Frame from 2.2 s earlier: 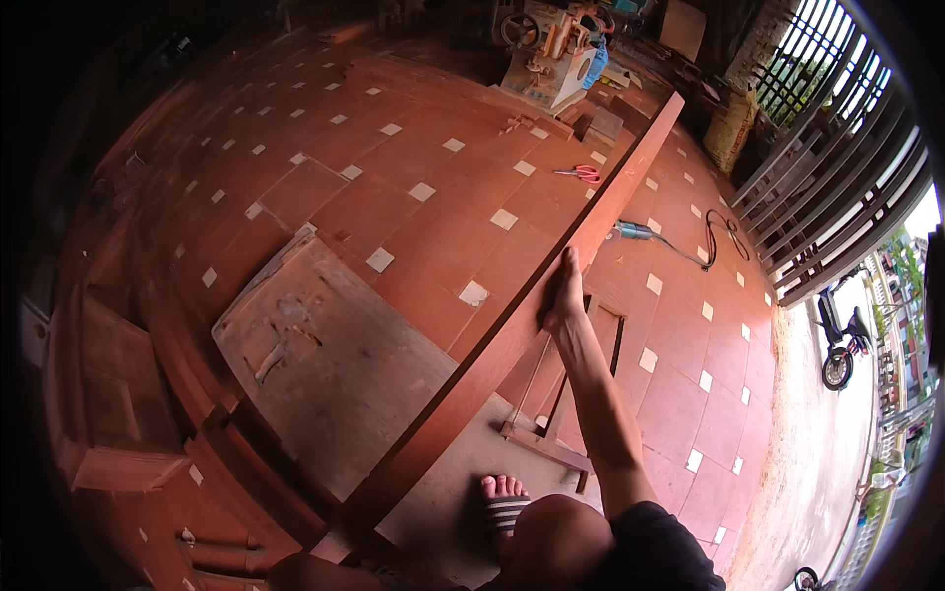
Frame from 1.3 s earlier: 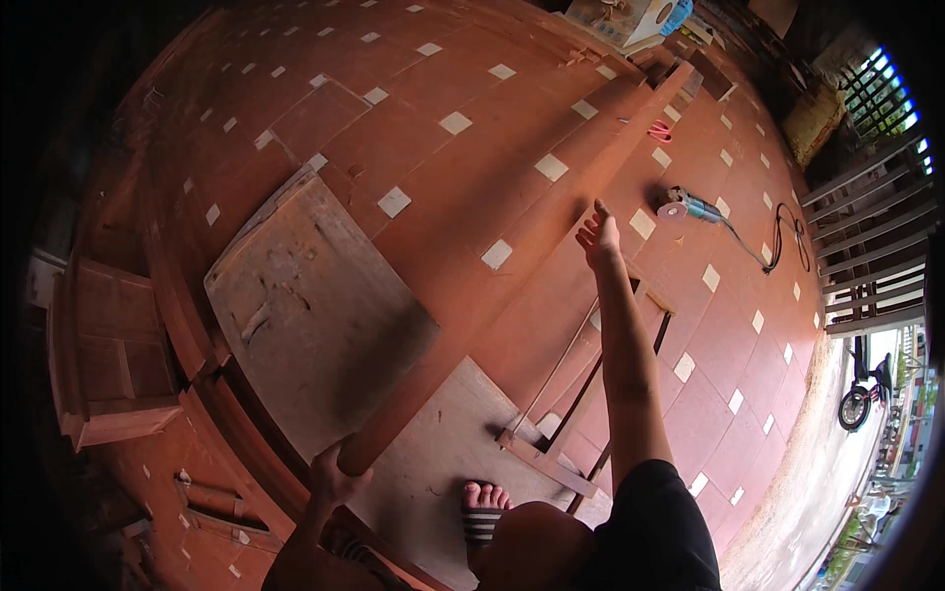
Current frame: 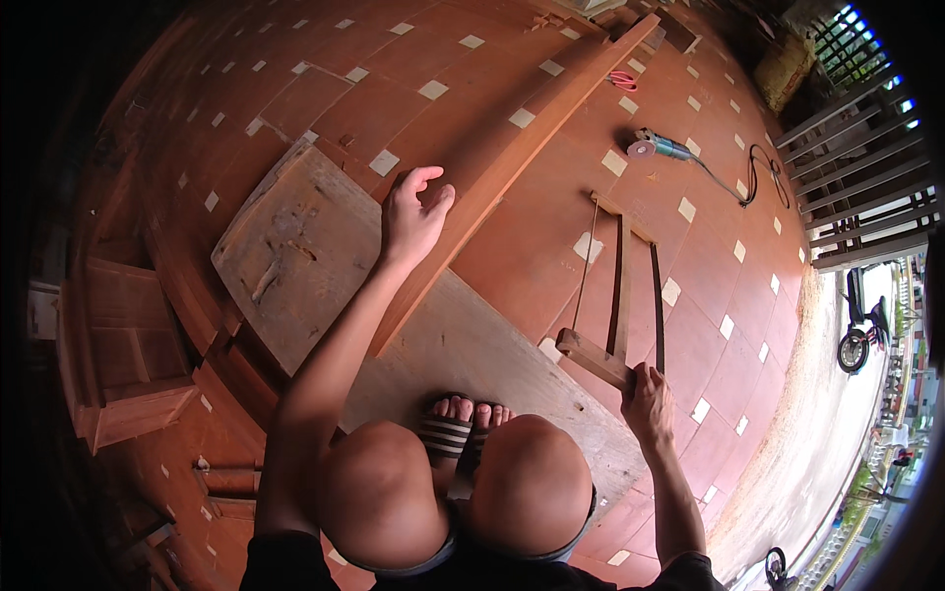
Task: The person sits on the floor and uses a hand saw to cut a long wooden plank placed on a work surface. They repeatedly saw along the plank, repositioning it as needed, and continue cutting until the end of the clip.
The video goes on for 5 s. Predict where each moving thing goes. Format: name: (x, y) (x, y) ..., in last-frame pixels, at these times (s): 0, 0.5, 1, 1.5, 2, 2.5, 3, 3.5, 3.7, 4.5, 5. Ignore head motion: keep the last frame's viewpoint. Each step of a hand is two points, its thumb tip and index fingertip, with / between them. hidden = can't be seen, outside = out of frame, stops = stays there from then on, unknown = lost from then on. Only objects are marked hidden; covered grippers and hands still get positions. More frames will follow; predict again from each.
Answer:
long reddish wooden plank: (499, 173) (513, 153) (536, 129) (533, 137) (528, 142) (528, 144) (531, 145) (536, 145) (537, 144) (529, 145) (525, 144)
wooden frame saw: (620, 293) (712, 298) (664, 180) (572, 174) (571, 179) (571, 187) (567, 191) (566, 196) (567, 191) (565, 166) (565, 158)
left hand: (455, 192)/(441, 175) (498, 199)/(476, 179) (508, 188)/(494, 163) (508, 188)/(500, 160) (507, 187)/(500, 160) (507, 189)/(496, 166) (503, 190)/(494, 168) (505, 187)/(499, 160) (506, 185)/(500, 159) (505, 195)/(484, 181) (507, 195)/(486, 180)
right hand: (633, 388)/(639, 377) (729, 381)/(729, 406) (671, 287)/(666, 309) (565, 251)/(566, 267) (566, 253)/(569, 271) (566, 254)/(568, 270) (558, 247)/(562, 261) (555, 243)/(560, 257) (557, 242)/(561, 256) (559, 201)/(561, 221) (560, 205)/(564, 225)

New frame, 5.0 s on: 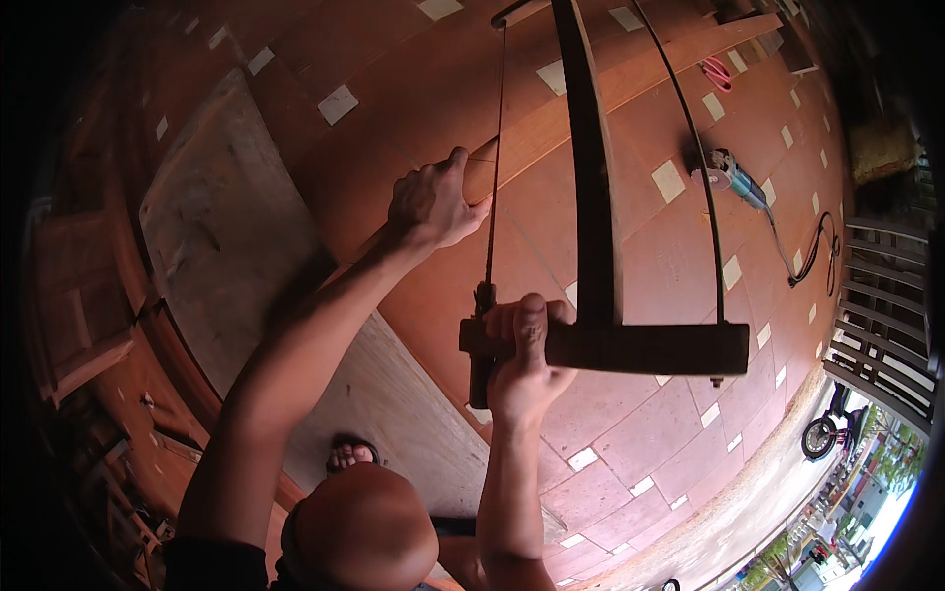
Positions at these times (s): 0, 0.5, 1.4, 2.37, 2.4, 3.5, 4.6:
wooden frame saw: (592, 170) (599, 237) (593, 264) (592, 176) (595, 179) (595, 229) (592, 215)
left hand: (480, 201)/(456, 168) (479, 202)/(455, 171) (472, 194)/(449, 163) (481, 192)/(465, 151) (482, 195)/(471, 146) (481, 198)/(453, 164) (474, 197)/(454, 161)
right hand: (531, 308)/(527, 340) (525, 463)/(513, 473) (519, 441)/(512, 456) (534, 264)/(533, 299) (538, 279)/(535, 312) (527, 388)/(520, 405) (530, 310)/(519, 341)

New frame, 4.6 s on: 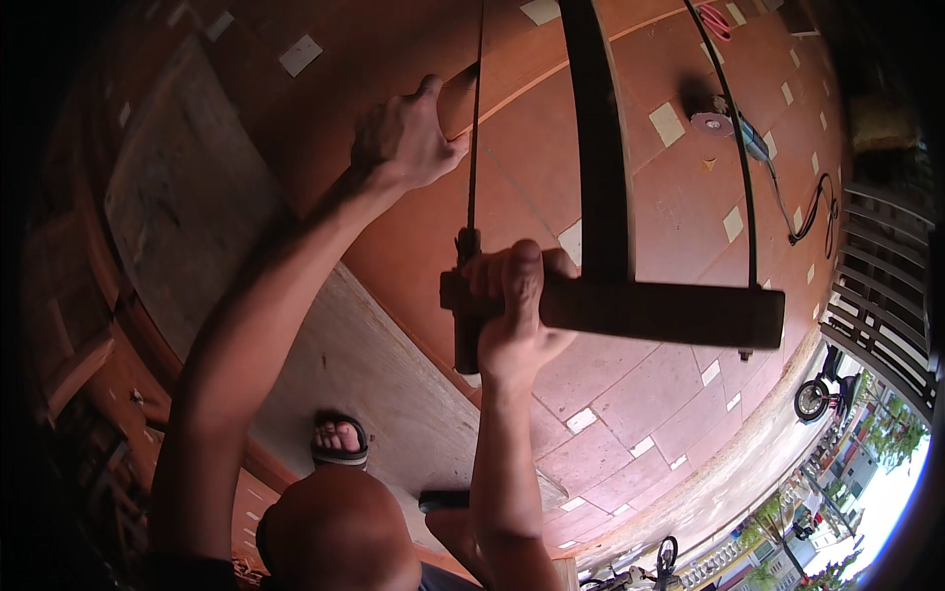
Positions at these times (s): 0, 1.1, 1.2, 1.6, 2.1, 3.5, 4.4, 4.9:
wooden frame saw: (600, 140) (596, 233) (605, 237) (594, 115) (599, 129) (589, 94) (589, 83) (620, 210)
right hand: (526, 258)/(513, 296) (518, 482)/(507, 487) (522, 486)/(508, 495) (523, 220)/(507, 262) (528, 230)/(511, 264) (542, 226)/(524, 266) (537, 189)/(522, 232) (531, 497)/(520, 500)

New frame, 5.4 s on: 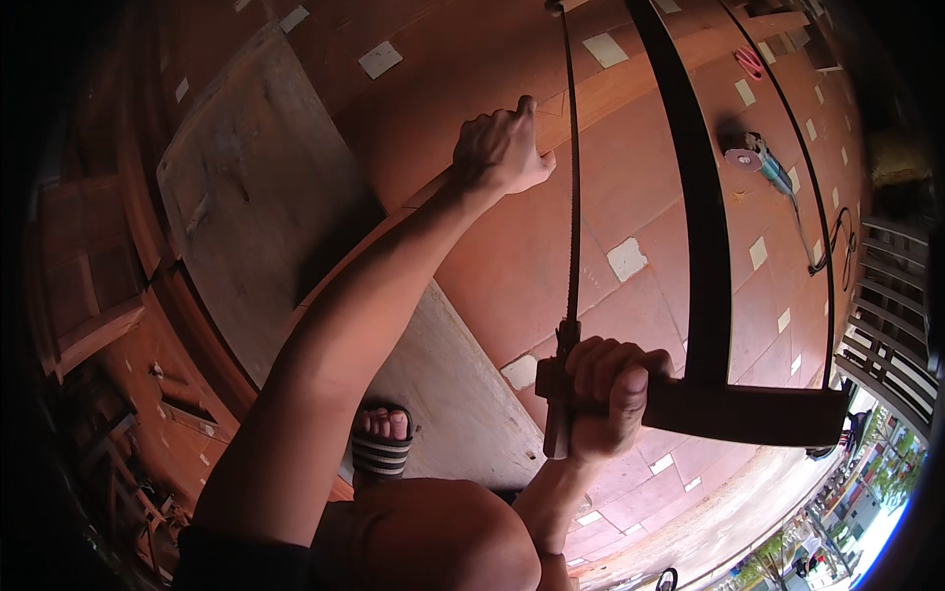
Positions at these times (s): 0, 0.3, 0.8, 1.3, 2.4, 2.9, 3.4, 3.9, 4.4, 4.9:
long reddish wooden plank: (588, 102) (602, 73) (544, 121) (568, 122) (562, 124) (565, 128) (556, 130) stops
wooden frame saw: (703, 192) (786, 344) (717, 367) (713, 355) (703, 251) (650, 198) (637, 215) (638, 223) (634, 215) (646, 206)
left hand: (541, 156)/(519, 105) (537, 153)/(562, 90) (353, 304)/(327, 264) (410, 273)/(382, 241) (519, 184)/(525, 133) (521, 186)/(527, 133) (516, 185)/(523, 136) (519, 186)/(520, 144) (517, 183)/(519, 146) (516, 183)/(523, 138)
right hand: (639, 380)/(622, 379) (630, 551)/(630, 541) (636, 484)/(625, 501) (641, 475)/(632, 491) (589, 465)/(577, 470) (573, 382)/(566, 399) (558, 385)/(555, 398) (563, 361)/(554, 378) (559, 333)/(552, 353) (583, 305)/(567, 333)

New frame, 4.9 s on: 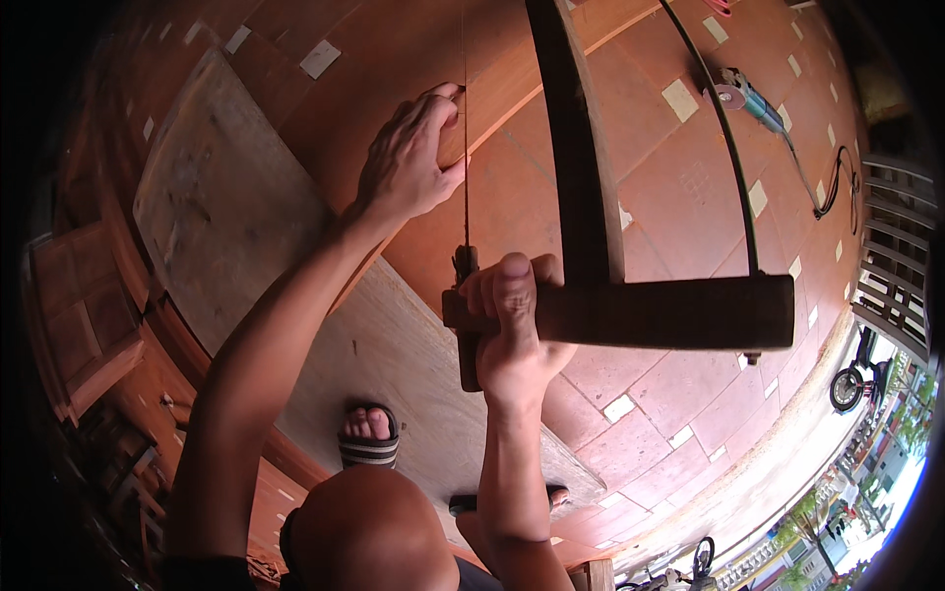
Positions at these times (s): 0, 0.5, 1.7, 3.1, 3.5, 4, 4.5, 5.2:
long reddish wooden plank: (493, 93) (477, 96) (481, 87) (480, 90) (483, 98) (469, 100) (483, 100) (483, 99)
wooden frame saw: (576, 140) (593, 202) (586, 222) (596, 228) (571, 110) (572, 173) (613, 268) (618, 258)
left hand: (456, 154)/(452, 104) (454, 155)/(448, 99) (459, 152)/(434, 125) (459, 155)/(434, 121) (463, 154)/(438, 124) (458, 154)/(434, 127) (458, 154)/(435, 121) (467, 157)/(441, 128)
right hand: (512, 270)/(505, 307) (528, 406)/(518, 432) (522, 447)/(515, 463) (530, 455)/(520, 473) (518, 191)/(506, 237) (533, 328)/(518, 360) (537, 521)/(523, 527) (537, 509)/(526, 515)

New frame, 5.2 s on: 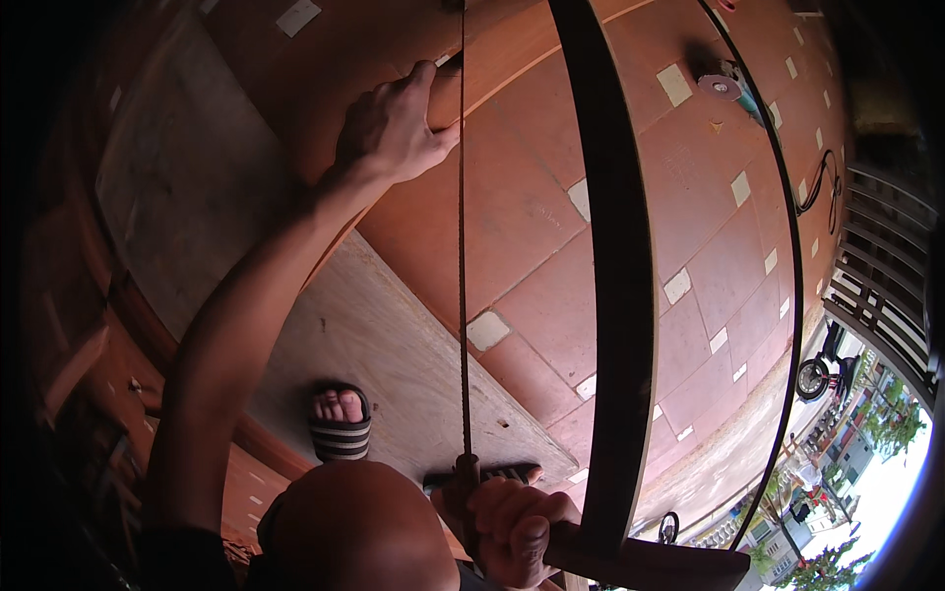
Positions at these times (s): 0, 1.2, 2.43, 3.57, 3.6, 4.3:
long reddish wooden plank: (489, 59) (495, 60) (558, 25) (519, 36) stops
wooden frame saw: (622, 244) (598, 122) (747, 446) (742, 289) (741, 272) (734, 267)
left hand: (454, 122)/(429, 90) (452, 130)/(428, 92) (433, 93)/(450, 24) (69, 376)/(54, 334) (71, 388)/(56, 349) (75, 378)/(65, 343)
right hand: (535, 506)/(519, 509) (547, 393)/(528, 420) (610, 566)/(610, 558) (879, 337)/(871, 288) (881, 308)/(874, 254) (861, 332)/(865, 255)

